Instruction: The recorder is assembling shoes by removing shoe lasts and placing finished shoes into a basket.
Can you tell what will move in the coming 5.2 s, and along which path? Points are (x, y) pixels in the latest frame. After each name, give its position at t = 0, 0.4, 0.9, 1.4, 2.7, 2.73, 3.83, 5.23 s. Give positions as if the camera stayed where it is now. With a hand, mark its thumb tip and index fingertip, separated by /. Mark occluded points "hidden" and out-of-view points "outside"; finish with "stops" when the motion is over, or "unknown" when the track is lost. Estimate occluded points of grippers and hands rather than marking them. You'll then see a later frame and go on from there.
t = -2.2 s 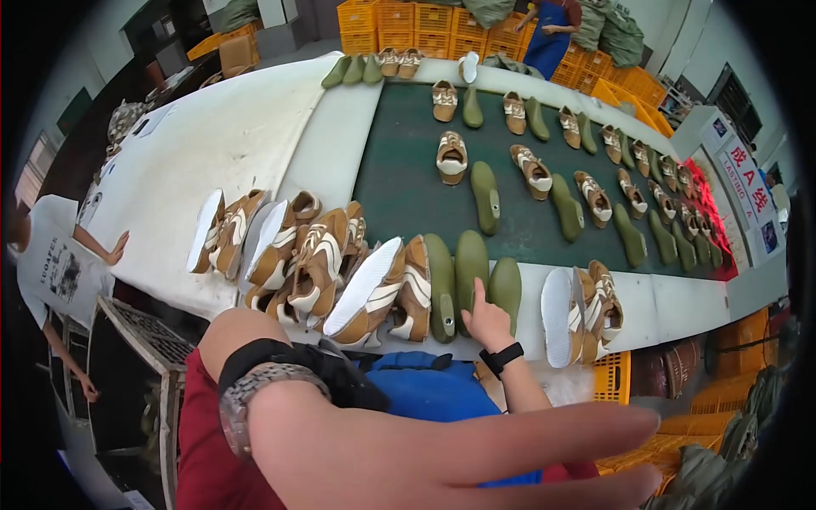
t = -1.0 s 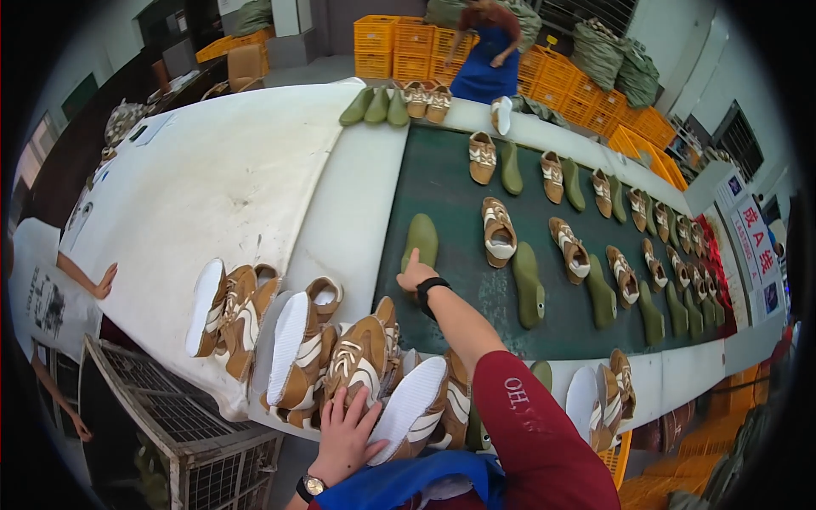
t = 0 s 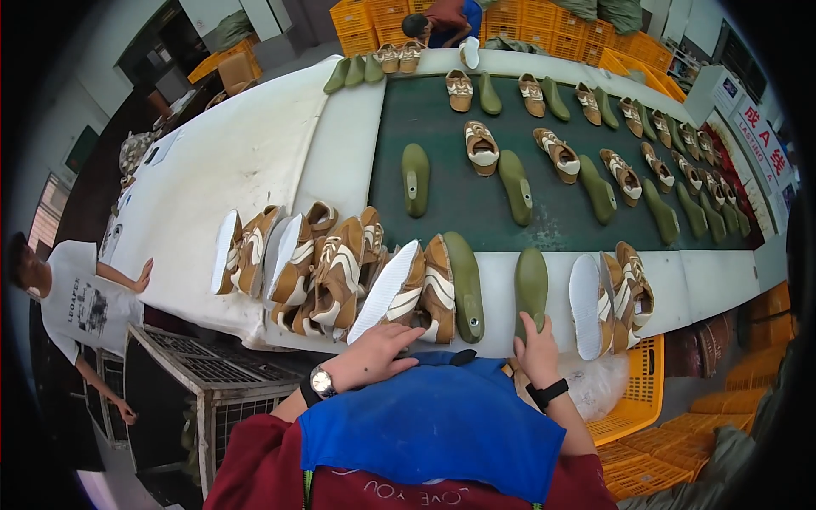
green plastic shoe last: (530, 291) (528, 291) (509, 280) (516, 280) (503, 291) stops
brown and white sneaker: (592, 305) (592, 305) (592, 305) (592, 305) (590, 299) (591, 302) (305, 285) (327, 296)
left hand: (415, 363)/(423, 330) (341, 392)/(343, 386) (315, 401)/(311, 398) (362, 356)/(359, 351) (382, 386)/(378, 380) (384, 387)/(379, 381) (309, 311)/(302, 278) (300, 281)/(347, 266)
right hand: (515, 342)/(525, 314) (517, 329)/(519, 312) (503, 324)/(501, 312) (490, 326)/(490, 311) (592, 314)/(610, 289) (591, 312)/(611, 281) (333, 285)/(320, 254) (381, 369)/(362, 339)

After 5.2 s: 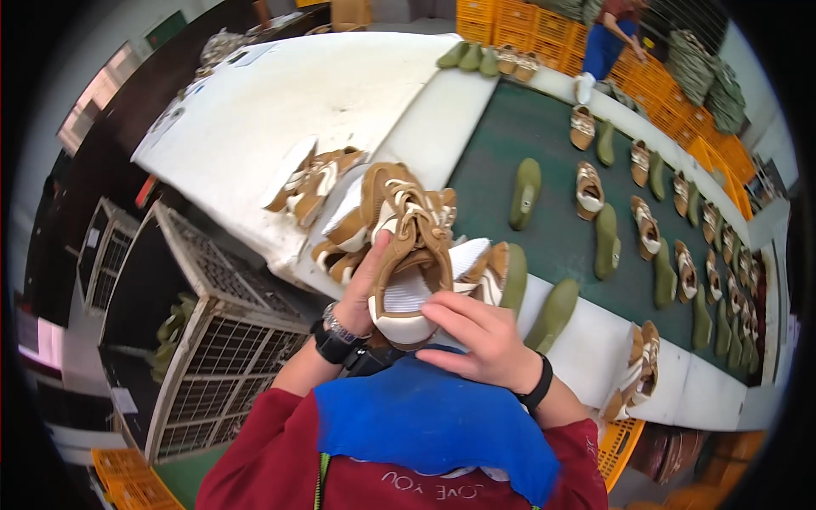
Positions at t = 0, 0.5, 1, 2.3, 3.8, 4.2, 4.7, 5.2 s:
green plastic shoe last: (552, 317) (552, 317) (552, 317) (557, 292) (577, 314) stops
green plastic shoe last: (513, 280) (513, 280) (513, 280) (529, 292) (548, 307) stops
brown and white sneaker: (408, 255) (511, 151) (518, 160) (538, 167) stops
left hand: (379, 229)/(428, 234) (376, 257)/(384, 242) (357, 263)/(361, 249) (533, 467)/(576, 463) (473, 284)/(481, 252) (459, 310)/(471, 279) (437, 307)/(446, 276) (440, 315)/(451, 283)
right hand: (432, 345)/(433, 310) (513, 184)/(518, 172) (523, 180)/(516, 168) (521, 318)/(534, 316) (542, 333)/(562, 331) (539, 337)/(557, 334) stops

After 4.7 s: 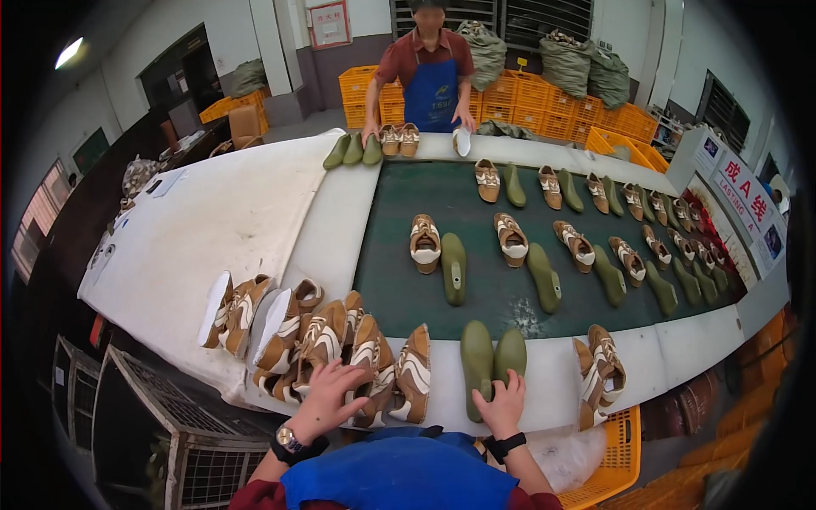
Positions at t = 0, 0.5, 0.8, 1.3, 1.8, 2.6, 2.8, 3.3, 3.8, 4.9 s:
green plastic shoe last: (510, 358) (510, 358) (510, 358) (507, 373) (443, 277) (383, 268) stops
brown and white sneaker: (589, 384) (589, 384) (589, 384) (589, 384) (589, 384) (589, 384) (589, 384) (568, 376) (411, 397) (418, 303)
left hand: (364, 401)/(362, 373) (366, 408)/(364, 380) (377, 414)/(376, 387) (370, 414)/(369, 387) (331, 403)/(325, 378) (317, 404)/(314, 380) (326, 403)/(327, 380) (375, 417)/(384, 392) (365, 353)/(360, 315) (263, 369)/(265, 356)
right hand: (479, 394)/(496, 386) (479, 392)/(496, 384) (479, 393)/(495, 385) (505, 405)/(524, 386) (453, 269)/(454, 266) (430, 283)/(429, 265) (521, 289)/(519, 277) (548, 411)/(558, 410) (488, 436)/(462, 423) (478, 323)/(464, 308)

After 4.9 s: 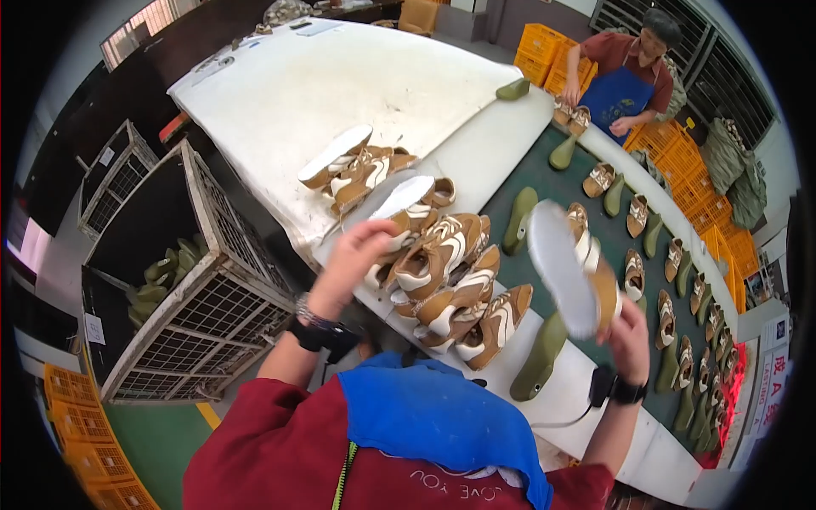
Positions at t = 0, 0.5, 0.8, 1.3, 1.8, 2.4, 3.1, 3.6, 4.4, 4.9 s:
brown and white sneaker: (575, 270) (526, 181) (518, 179) (534, 188) stops
brown and white sneaker: (619, 420) (619, 420) (619, 420) (615, 425) (611, 429) (485, 274) (266, 213) (305, 236) (284, 230) (308, 215)
left hand: (387, 241)/(395, 229) (289, 246)/(293, 243) (275, 257)/(277, 256) (296, 222)/(300, 220) (442, 267)/(453, 263) (477, 324)/(491, 297) (272, 215)/(286, 204) (272, 230)/(314, 214) (275, 233)/(297, 215) (300, 222)/(321, 209)
right hand: (611, 320)/(603, 300) (525, 194)/(526, 185) (508, 194)/(506, 192) (591, 254)/(592, 238) (590, 450)/(595, 448) (469, 376)/(480, 361) (531, 385)/(548, 372) (523, 375)/(548, 349) stops

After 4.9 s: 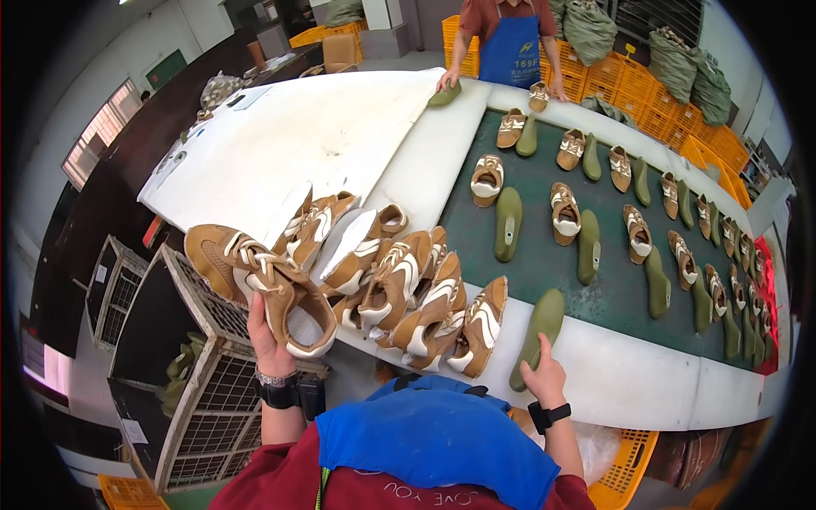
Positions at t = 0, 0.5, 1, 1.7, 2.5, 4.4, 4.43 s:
green plastic shoe last: (538, 337) (539, 334) (532, 332) (539, 318) (525, 318) (594, 367) (599, 368)
brown and white sneaker: (261, 286) (275, 287) (333, 290) (303, 338) (278, 279) (381, 255) (388, 257)
bunch of brown and white sneakers: (389, 278) (389, 278) (389, 278) (389, 278) (389, 278) (486, 321) (492, 323)
left hand: (255, 294)/(271, 277) (265, 296)/(282, 277) (327, 301)/(345, 286) (291, 341)/(302, 319) (259, 281)/(279, 273) (378, 234)/(393, 255) (386, 237)/(401, 257)
right hand: (526, 365)/(544, 334) (525, 363)/(542, 334) (523, 359)/(540, 329) (526, 349)/(546, 320) (528, 342)/(543, 309) (581, 395)/(603, 384) (587, 397)/(608, 386)

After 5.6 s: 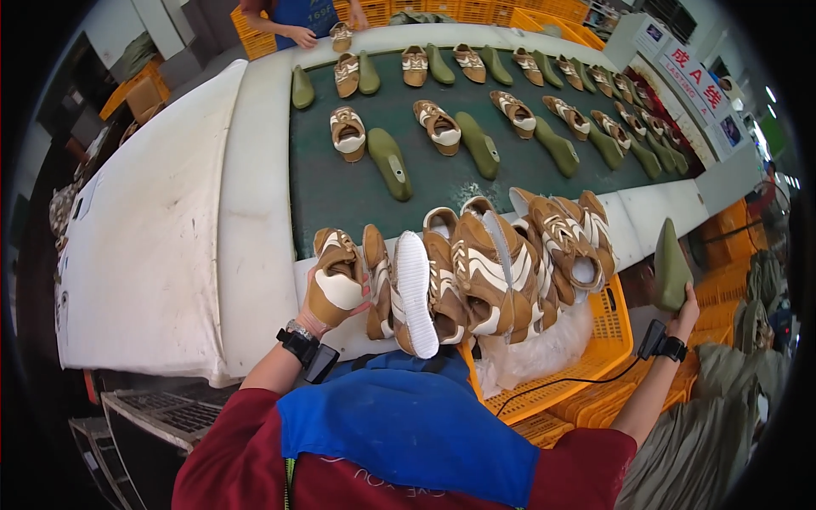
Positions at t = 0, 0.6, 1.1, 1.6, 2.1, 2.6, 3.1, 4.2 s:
green plastic shoe last: (669, 265) (385, 190) (309, 179) stops
brown and white sneaker: (335, 277) (263, 278) (229, 275) (216, 255) (247, 275) (288, 153) (275, 139) (302, 146)
left hand: (321, 260)/(356, 262) (246, 271)/(269, 265) (219, 279)/(236, 271) (213, 255)/(233, 247) (221, 241)/(243, 239) (235, 311)/(234, 297) (242, 298)/(243, 279) (389, 219)/(413, 193)
right hand: (689, 283)/(682, 283) (431, 180)/(424, 184) (320, 205)/(333, 185) (220, 298)/(233, 286) (243, 312)/(251, 295) (284, 166)/(296, 167) (284, 174)/(284, 156) (571, 293)/(578, 271)

